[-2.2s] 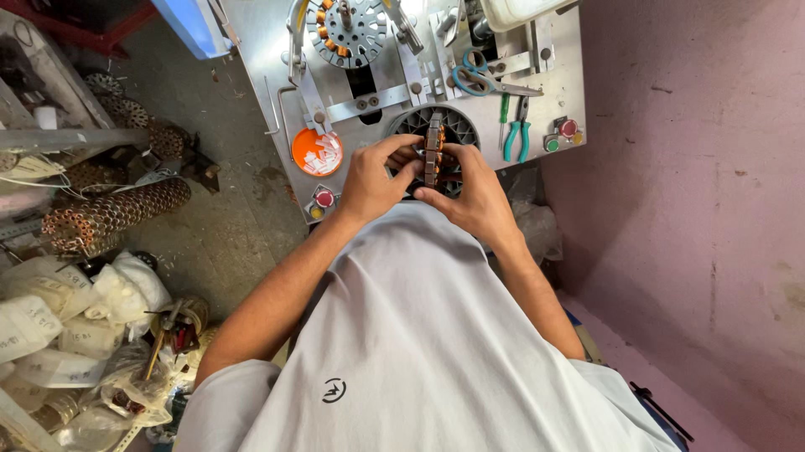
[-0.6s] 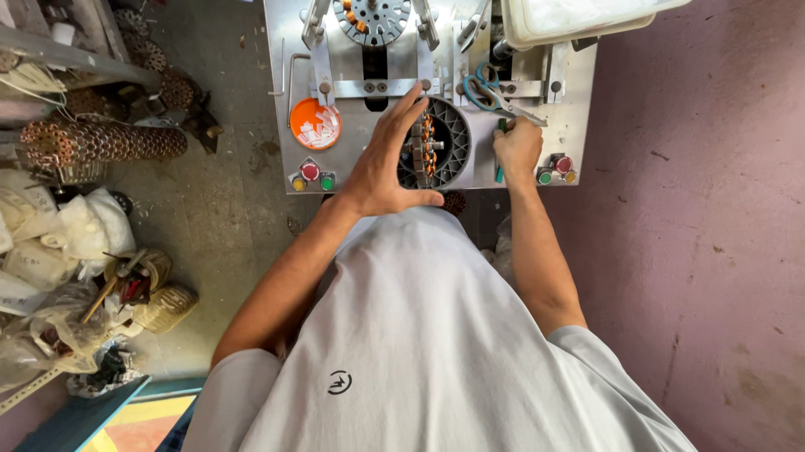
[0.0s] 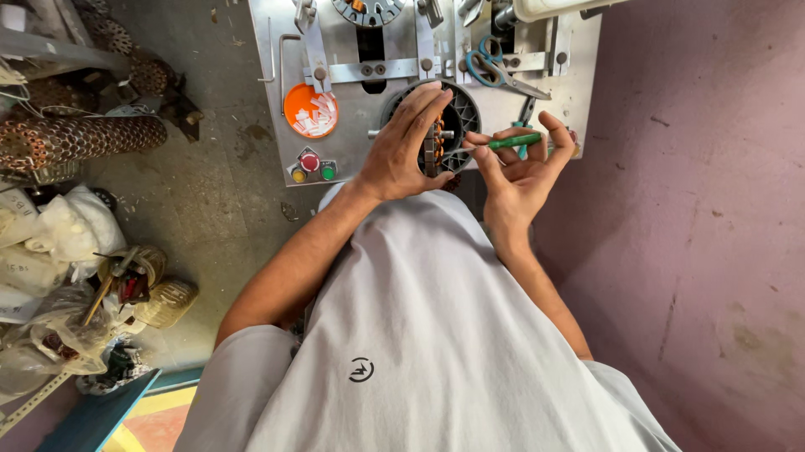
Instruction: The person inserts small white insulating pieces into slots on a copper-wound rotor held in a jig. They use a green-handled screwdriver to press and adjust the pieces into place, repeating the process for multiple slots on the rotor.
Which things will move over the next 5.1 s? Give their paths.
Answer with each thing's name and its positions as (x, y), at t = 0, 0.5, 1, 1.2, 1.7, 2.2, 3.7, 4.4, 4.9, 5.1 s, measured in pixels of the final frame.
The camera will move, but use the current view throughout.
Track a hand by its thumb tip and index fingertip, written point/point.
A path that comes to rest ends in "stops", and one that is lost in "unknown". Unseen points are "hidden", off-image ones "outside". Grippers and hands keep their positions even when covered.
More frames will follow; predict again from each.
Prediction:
green-handled screwdriver: (501, 143) (483, 170) (472, 154) (505, 158) (471, 128) (490, 125) (514, 144) (512, 154) (509, 163) (449, 181)
small white insulating piece: hidden hidden hidden hidden hidden hidden hidden hidden (320, 102) (385, 145)
left hand: (452, 174)/(448, 94) (424, 147)/(452, 108) (432, 152)/(449, 121) (429, 140)/(453, 117) (435, 140)/(454, 116) (439, 144)/(455, 110) (306, 115)/(303, 106) (305, 117)/(299, 111) (318, 110)/(312, 102) (372, 150)/(377, 138)
right hand: (484, 144)/(541, 115) (464, 161)/(507, 163) (457, 148)/(482, 139) (477, 138)/(527, 126) (459, 121)/(487, 96) (470, 124)/(513, 95) (499, 125)/(501, 131) (479, 138)/(471, 148) (485, 134)/(482, 132) (404, 170)/(412, 143)

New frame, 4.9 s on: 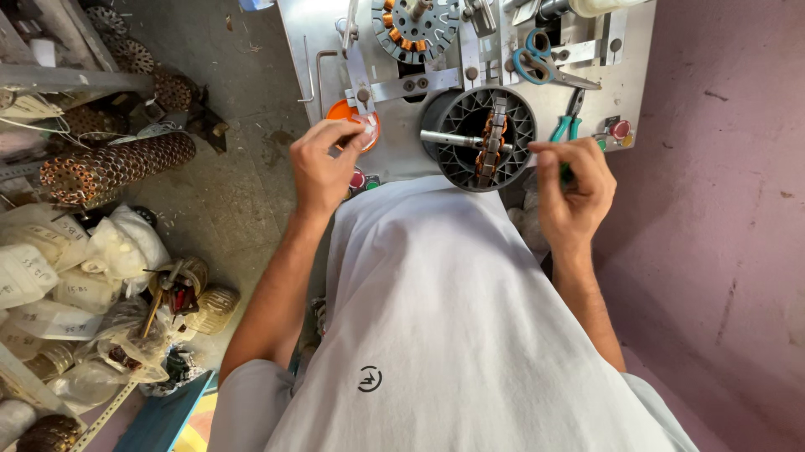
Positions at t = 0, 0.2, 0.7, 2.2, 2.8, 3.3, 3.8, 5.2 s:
copper-wound rotor with steel shaft: (492, 143) (492, 143) (492, 143) (490, 153) (490, 158) (490, 161) (488, 158) (488, 154)
green-handled screwdriver: (565, 173) (507, 200) (519, 207) (515, 194) (547, 164) (546, 161) (568, 161) (546, 186)
small white insulating piece: (366, 127) (443, 173) (479, 186) (499, 159) (499, 165) hidden hidden hidden
left hand: (364, 136)/(358, 128) (428, 177)/(435, 168) (473, 180)/(469, 172) (480, 164)/(506, 135) (482, 166)/(505, 138) (480, 160)/(505, 136) (488, 204)/(517, 116) (480, 156)/(499, 127)
right hand: (541, 148)/(537, 146) (462, 194)/(469, 168) (484, 191)/(493, 184) (499, 164)/(506, 159) (499, 166)/(510, 160) (503, 166)/(516, 156) (580, 154)/(598, 148) (528, 175)/(566, 179)

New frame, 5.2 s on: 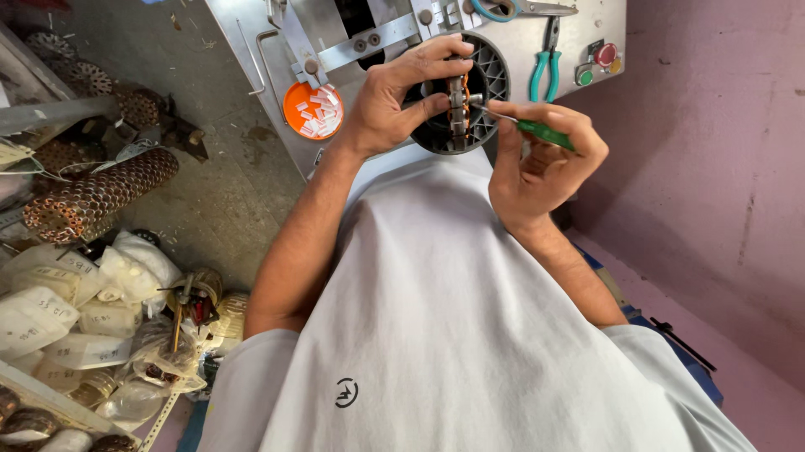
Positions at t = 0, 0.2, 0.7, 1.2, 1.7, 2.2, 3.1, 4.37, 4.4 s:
green-handled screwdriver: (528, 127) (519, 93) (503, 117) (540, 149) (597, 198) (694, 280) (479, 189) (522, 146) (522, 146)
small white insulating piece: hidden hidden hidden hidden hidden (308, 112) (407, 160) (482, 111) (482, 111)
left hand: (454, 105)/(466, 65) (452, 108)/(464, 69) (454, 109)/(465, 69) (304, 117)/(297, 107) (316, 125)/(307, 112) (308, 118)/(301, 112) (404, 161)/(392, 154) (456, 119)/(478, 81) (457, 119)/(478, 81)
right hand: (506, 118)/(549, 114) (499, 92)/(540, 62) (485, 106)/(513, 91) (696, 389)/(705, 374) (695, 446)/(688, 431) (595, 326)/(586, 308) (421, 163)/(419, 156) (490, 117)/(493, 107) (489, 117)/(493, 107)

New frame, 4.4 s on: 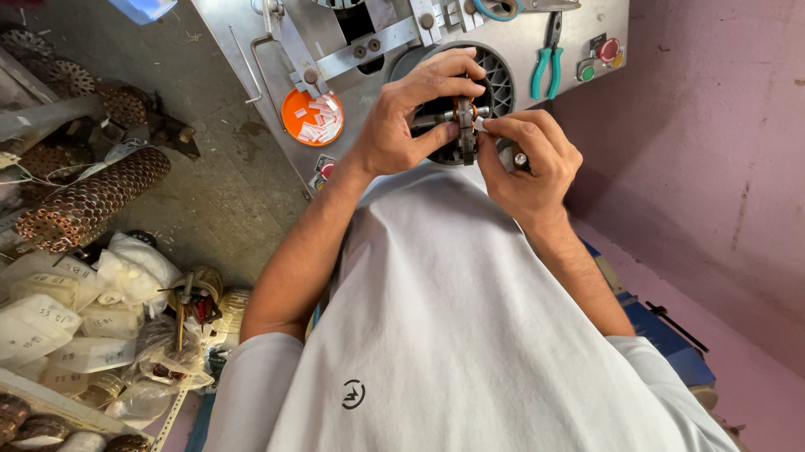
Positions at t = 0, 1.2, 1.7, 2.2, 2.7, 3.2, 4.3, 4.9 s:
green-handled screwdriver: (519, 158) (525, 113) (559, 102) (526, 145) (510, 121) (526, 93) (526, 140) hidden
left hand: (454, 131)/(476, 96) (455, 132)/(475, 96) (478, 168)/(478, 60) (455, 123)/(475, 73) (458, 131)/(472, 88) (458, 129)/(473, 99) (307, 117)/(299, 107) (304, 111)/(296, 107)
right hand: (486, 129)/(490, 121) (488, 127)/(493, 114) (575, 93)/(606, 75) (500, 140)/(556, 140) (496, 119)/(526, 108) (497, 97)/(534, 67) (514, 116)/(513, 105) outside

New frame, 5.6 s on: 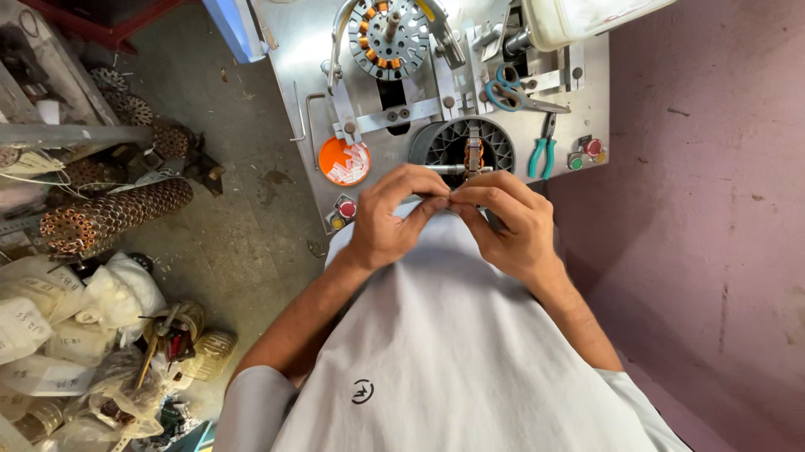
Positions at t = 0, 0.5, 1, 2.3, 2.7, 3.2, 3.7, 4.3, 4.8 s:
copper-wound rotor with steel shaft: (474, 157) (474, 157) (474, 172) (472, 174) (467, 171) (471, 168) (480, 164) stops
green-handled screwdriver: hidden hidden (521, 198) (528, 170) (519, 169) (558, 181) (514, 200) (523, 189) (523, 142)
small white insulating piece: (450, 201) (474, 198) (488, 178) (485, 182) hidden hidden hidden hidden hidden
left hand: (444, 197)/(438, 188) (465, 206)/(467, 197) (458, 176)/(482, 136) (470, 189)/(490, 153) (460, 180)/(485, 150) (484, 219)/(492, 134) (462, 174)/(483, 136) (463, 171)/(485, 139) (473, 177)/(485, 143)
right hand: (457, 200)/(458, 190) (484, 204)/(486, 197) (490, 185)/(499, 177) (488, 185)/(493, 173) (483, 182)/(491, 168) (567, 169)/(581, 165) (495, 195)/(533, 198) (502, 177)/(534, 175) (501, 155)/(529, 131)

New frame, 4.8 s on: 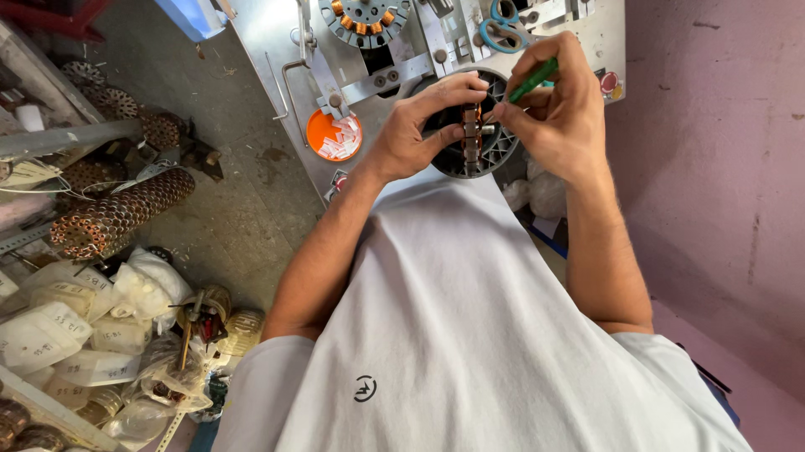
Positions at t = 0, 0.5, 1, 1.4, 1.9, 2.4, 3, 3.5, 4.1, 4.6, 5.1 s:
green-handled screwdriver: (525, 88) (512, 145) (577, 138) (557, 145) hidden hidden hidden hidden (541, 141) (534, 115) (553, 121)
small white insulating piece: hidden hidden hidden hidden (437, 167) (460, 177) (489, 143) (482, 139) (486, 144) hidden hidden
left hand: (469, 135)/(480, 94) (471, 138)/(483, 101) (336, 148)/(326, 138) (336, 148)/(332, 143) (426, 164)/(425, 145) (449, 176)/(445, 171) (459, 141)/(458, 115) (462, 138)/(486, 111) (472, 148)/(487, 116) (473, 153)/(487, 116) (482, 181)/(484, 82)
right hand: (499, 106)/(531, 74) (494, 135)/(523, 134) (554, 124)/(602, 121) (531, 135)/(578, 121) (456, 171)/(449, 162) (465, 174)/(469, 164) (498, 147)/(502, 142) (487, 146)/(489, 140) (492, 150)/(493, 132) (489, 143)/(496, 124) (547, 120)/(567, 83)

